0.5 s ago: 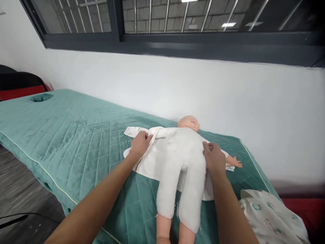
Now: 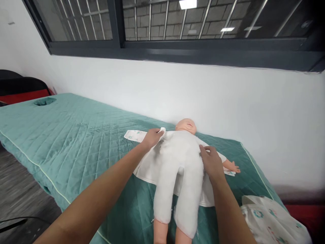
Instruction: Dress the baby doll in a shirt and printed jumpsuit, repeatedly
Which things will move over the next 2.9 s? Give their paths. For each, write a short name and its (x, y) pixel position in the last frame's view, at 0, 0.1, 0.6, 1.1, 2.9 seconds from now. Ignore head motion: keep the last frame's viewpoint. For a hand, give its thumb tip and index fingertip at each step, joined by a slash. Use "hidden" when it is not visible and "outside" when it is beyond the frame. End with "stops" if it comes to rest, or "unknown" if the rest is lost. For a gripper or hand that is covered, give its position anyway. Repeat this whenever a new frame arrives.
baby doll: (181, 157) (178, 156) (171, 162) (173, 156) (173, 156)
white printed baby shirt: (155, 157) (155, 156) (184, 164) (178, 160) (193, 176)
left hand: (165, 130)/(161, 137) (168, 129)/(165, 136) (179, 138)/(179, 142) (153, 169)/(162, 155) (206, 154)/(209, 154)
right hand: (200, 146)/(202, 149) (197, 145)/(199, 149) (190, 143)/(189, 148) (185, 150)/(189, 146) (187, 158)/(184, 146)

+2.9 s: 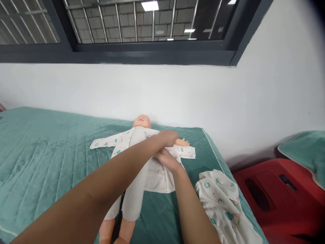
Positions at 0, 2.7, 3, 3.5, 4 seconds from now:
baby doll: (137, 146) (136, 151) (133, 158) (131, 168) (131, 168)
white printed baby shirt: (155, 166) (153, 153) (140, 151) (137, 149) (131, 151)
left hand: (170, 143)/(174, 143) (162, 148)/(163, 142) (146, 135)/(146, 136) (139, 129)/(142, 124) (107, 159)/(110, 154)

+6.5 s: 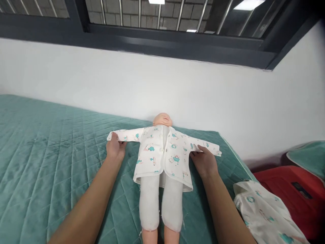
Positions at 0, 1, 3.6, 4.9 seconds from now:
white printed baby pants: (267, 213) (267, 213) outside hidden

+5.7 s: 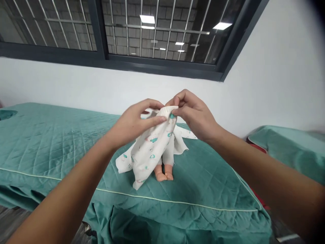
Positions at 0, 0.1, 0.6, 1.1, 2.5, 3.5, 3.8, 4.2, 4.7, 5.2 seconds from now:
white printed baby pants: (151, 146) (154, 149) (157, 153) (163, 155) (172, 168) (164, 161) (166, 168) (165, 173) (165, 185) (168, 178)
left hand: (162, 116)/(162, 109) (167, 126)/(166, 120) (169, 124)/(166, 126) (172, 156)/(173, 153) (172, 160)/(175, 157) (167, 144)/(170, 144) (169, 148)/(172, 151) (171, 159)/(168, 161) (170, 171)/(172, 169) (180, 165)/(180, 167)
right hand: (174, 112)/(176, 108) (179, 113)/(182, 110) (170, 141)/(170, 140) (181, 122)/(175, 129) (182, 132)/(167, 135) (172, 146)/(165, 143) (175, 158)/(165, 154) (177, 161)/(169, 161) (173, 172)/(170, 176) (182, 166)/(175, 162)

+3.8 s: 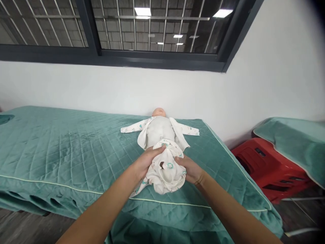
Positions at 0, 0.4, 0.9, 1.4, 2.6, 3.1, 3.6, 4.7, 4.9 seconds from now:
white printed baby pants: (165, 169) (165, 174) (165, 186) (168, 179) (163, 156) (160, 152) (162, 152) (164, 153) (164, 154)
left hand: (167, 147)/(172, 150) (170, 159)/(167, 160) (170, 171)/(173, 169) (180, 166)/(180, 167) (170, 135)/(166, 139) (158, 133)/(157, 138) (160, 141)/(162, 142) (163, 143)/(162, 139) (164, 145)/(164, 143)
right hand: (174, 158)/(163, 153) (177, 161)/(169, 160) (174, 172)/(171, 176) (182, 166)/(176, 161) (178, 141)/(178, 141) (171, 141)/(170, 137) (165, 130)/(167, 134) (164, 134)/(164, 133) (162, 132)/(163, 133)

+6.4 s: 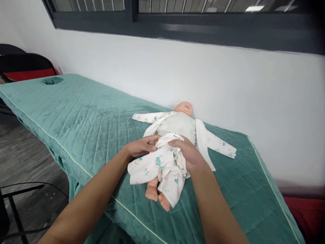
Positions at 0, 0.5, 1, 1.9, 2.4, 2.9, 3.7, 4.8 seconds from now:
white printed baby pants: (162, 165) (162, 168) (167, 170) (166, 192) (156, 193) (156, 189) (157, 172) (162, 167)
left hand: (158, 150)/(165, 144) (161, 139)/(160, 139) (170, 150)/(172, 152) (152, 186)/(160, 178) (140, 192)/(142, 185) (146, 188)/(145, 188) (144, 150)/(147, 149) (149, 143)/(149, 143)
right hand: (168, 143)/(164, 140) (159, 158)/(154, 148) (167, 141)/(161, 138) (159, 165)/(159, 165) (160, 170)/(165, 169) (159, 167)/(164, 168) (160, 160)/(164, 159) (167, 150)/(168, 152)

